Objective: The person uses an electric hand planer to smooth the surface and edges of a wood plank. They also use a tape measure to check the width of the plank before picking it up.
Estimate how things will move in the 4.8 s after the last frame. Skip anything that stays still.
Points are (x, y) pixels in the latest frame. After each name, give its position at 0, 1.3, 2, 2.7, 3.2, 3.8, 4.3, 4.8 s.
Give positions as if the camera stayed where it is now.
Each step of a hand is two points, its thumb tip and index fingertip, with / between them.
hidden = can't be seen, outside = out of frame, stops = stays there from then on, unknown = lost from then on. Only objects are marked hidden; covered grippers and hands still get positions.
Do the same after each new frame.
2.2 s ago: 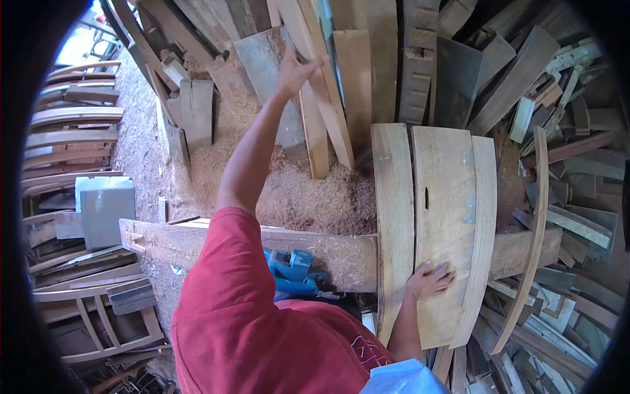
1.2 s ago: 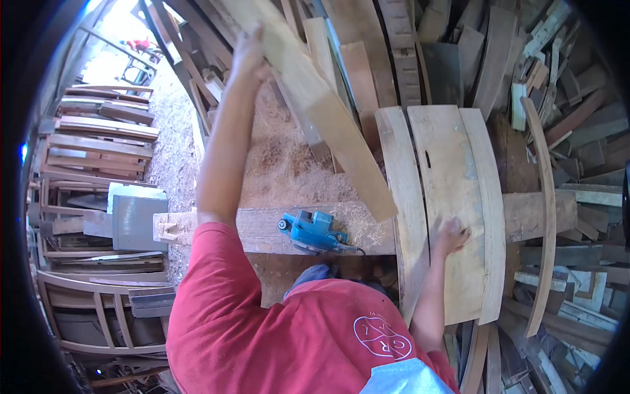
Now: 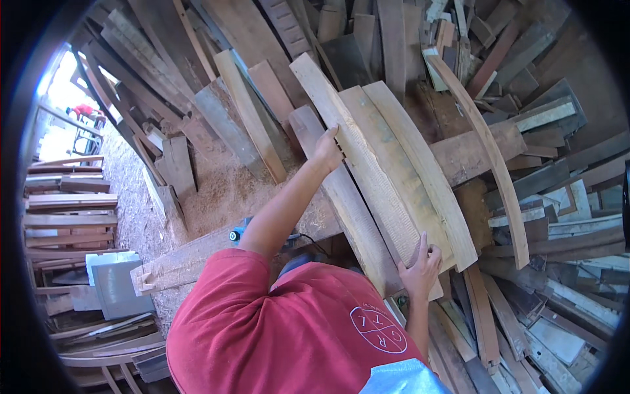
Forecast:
pale plank with rough, cracked face: (366, 167) (450, 165) (440, 167) (437, 162) (435, 155) (440, 160) stops
pale plank with saw marks and dark edge: (346, 202) (332, 214) (329, 204) stops
left hand: (336, 125)/(346, 128) (331, 188)/(309, 177) (381, 187)/(374, 167) stops
right hand: (400, 262)/(425, 234) (461, 185)/(467, 191) (451, 184)/(460, 190) (448, 192)/(459, 192) (446, 170)/(451, 173) (446, 166)/(453, 174) (439, 171)/(450, 171) (439, 173)/(445, 170)

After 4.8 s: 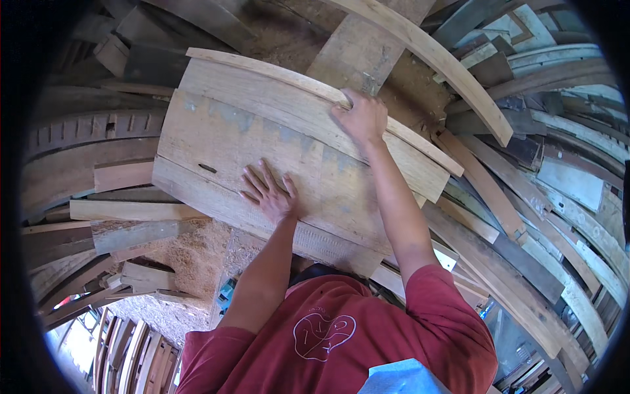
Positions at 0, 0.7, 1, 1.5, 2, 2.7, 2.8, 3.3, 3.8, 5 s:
pale plank with rough, cracked face: (330, 94) (330, 95) (331, 96) (329, 100) (323, 97) (314, 108) (307, 105) (330, 103) (331, 100) (240, 178)
right hand: (338, 108)/(344, 94) (338, 108)/(343, 94) (339, 108)/(343, 93) (329, 137)/(333, 117) (343, 124)/(364, 99) (337, 136)/(348, 117) (337, 135)/(344, 114) (245, 120)/(240, 82) (241, 111)/(234, 74) (323, 282)/(302, 256)

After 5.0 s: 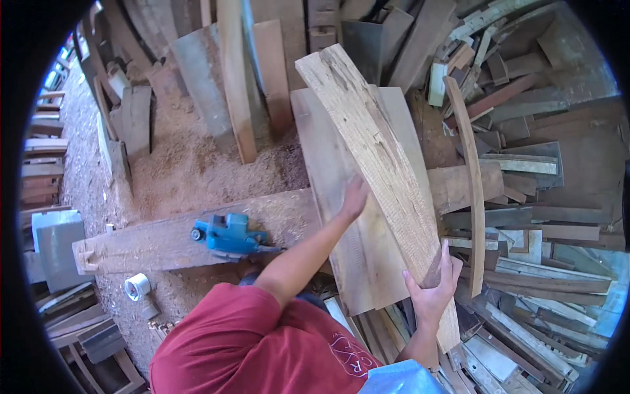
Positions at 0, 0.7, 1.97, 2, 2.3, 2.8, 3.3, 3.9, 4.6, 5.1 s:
pale plank with rough, cracked face: (389, 177) (306, 185) outside (320, 1) (258, 70) stops
green and black tape measure: hidden hidden hidden hidden hidden hidden (351, 301) (351, 301) (345, 295) (294, 318)
left hand: (371, 181)/(363, 169) (170, 156)/(192, 137) (136, 243)/(122, 226) (137, 246)/(123, 230) (142, 239)/(132, 221) (225, 155)/(234, 135) (355, 204)/(365, 203) (372, 197)/(374, 171) (361, 188)/(349, 154) (337, 212)/(345, 182)
right hand: (407, 274)/(444, 242) (361, 314)/(352, 305) (213, 11)/outside (217, 13)/outside (237, 112)/(255, 80) (301, 300)/(308, 294) (278, 313)/(278, 312) (342, 302)/(345, 304) (340, 293)/(349, 299) (288, 317)/(298, 310)

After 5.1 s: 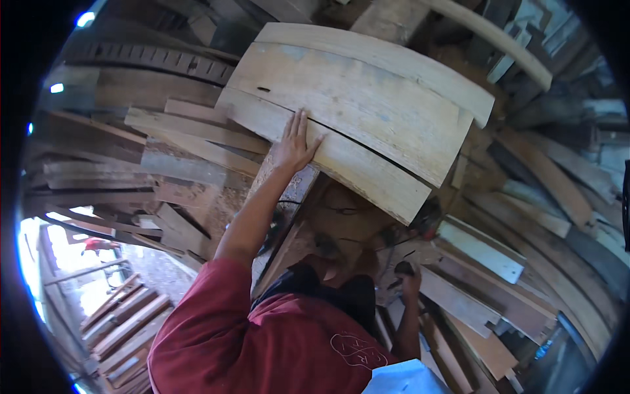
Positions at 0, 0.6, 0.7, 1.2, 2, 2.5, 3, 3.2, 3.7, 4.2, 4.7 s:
pale plank with saw marks and dark edge: (320, 150) (320, 150) (320, 150) (320, 150) (328, 137) (324, 144) (269, 161) (221, 179) (192, 241) (176, 294) (157, 321)
green and black tape measure: (404, 270) (373, 269) (374, 262) (343, 209) (415, 111) stops
left hand: (322, 137)/(302, 111) (340, 192)/(337, 167) (339, 201)/(340, 172) (338, 201)/(346, 170) (332, 154)/(333, 157) (323, 151)/(328, 154) (270, 175)/(275, 176) (227, 194)/(228, 188) (191, 256)/(200, 250) (179, 307)/(183, 294) (170, 325)/(174, 326)
right hand: (401, 274)/(408, 260) (394, 261)/(387, 246) (395, 251)/(388, 239) (366, 192)/(372, 186) (437, 176)/(438, 186) (442, 173)/(436, 183) (422, 144)/(419, 149) (358, 94)/(352, 102) (182, 158)/(195, 160) (180, 231)/(184, 231) (234, 262)/(229, 253)

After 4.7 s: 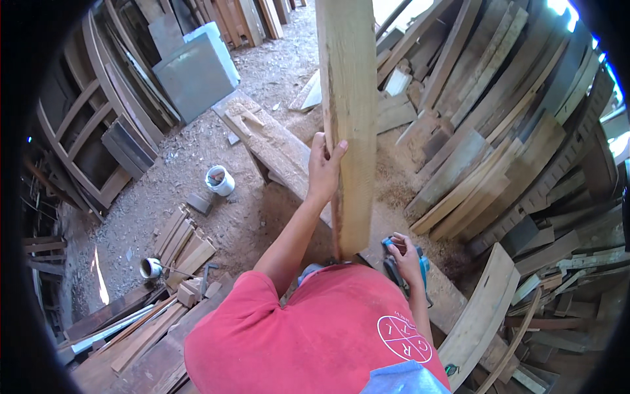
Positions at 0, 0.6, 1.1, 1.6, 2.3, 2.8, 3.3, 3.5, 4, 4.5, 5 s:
pale plank with saw marks and dark edge: (351, 118) (359, 120) (306, 152) (303, 179) (308, 187) (315, 192) stops
left hand: (344, 142)/(338, 144) (335, 150)/(313, 142) (304, 153)/(305, 135) (284, 292)/(271, 281) (291, 295)/(279, 288) (300, 305)/(291, 299) (332, 296)/(325, 290) (346, 293)/(340, 286) (324, 291)/(322, 286) (290, 260)/(286, 257) (321, 271)/(318, 270)
right hand: (391, 245)/(395, 235) (514, 170)/(542, 145) (378, 221)/(382, 210) (351, 227)/(356, 218) (347, 229)/(352, 220) (399, 263)/(410, 246) (414, 265)/(418, 262) (403, 265)/(408, 260) (414, 280)/(419, 272) (410, 278)/(418, 277) (403, 285)/(412, 282)

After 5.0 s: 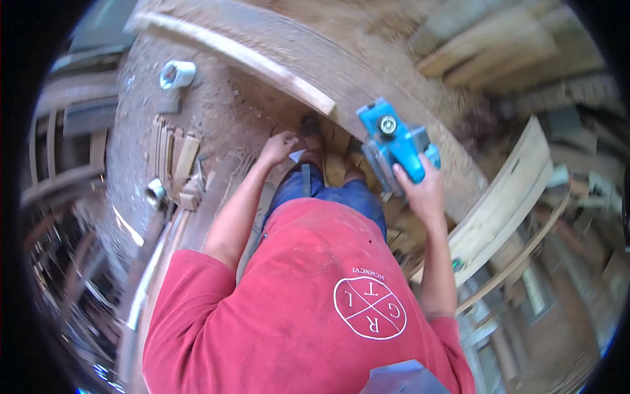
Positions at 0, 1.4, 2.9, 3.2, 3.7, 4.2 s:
blue electric hand planer: (396, 145) (168, 42) (348, 128) (392, 164) (335, 125) (241, 77)
left hand: (296, 140)/(295, 137) (368, 155)/(386, 157) (372, 124)/(352, 102) (387, 183)/(368, 172) (277, 144)/(265, 138) (381, 158)/(393, 155)
right hand: (392, 170)/(409, 162) (224, 38)/(220, 19) (399, 146)/(398, 123) (444, 171)/(401, 147) (377, 126)/(370, 95) (296, 72)/(286, 46)

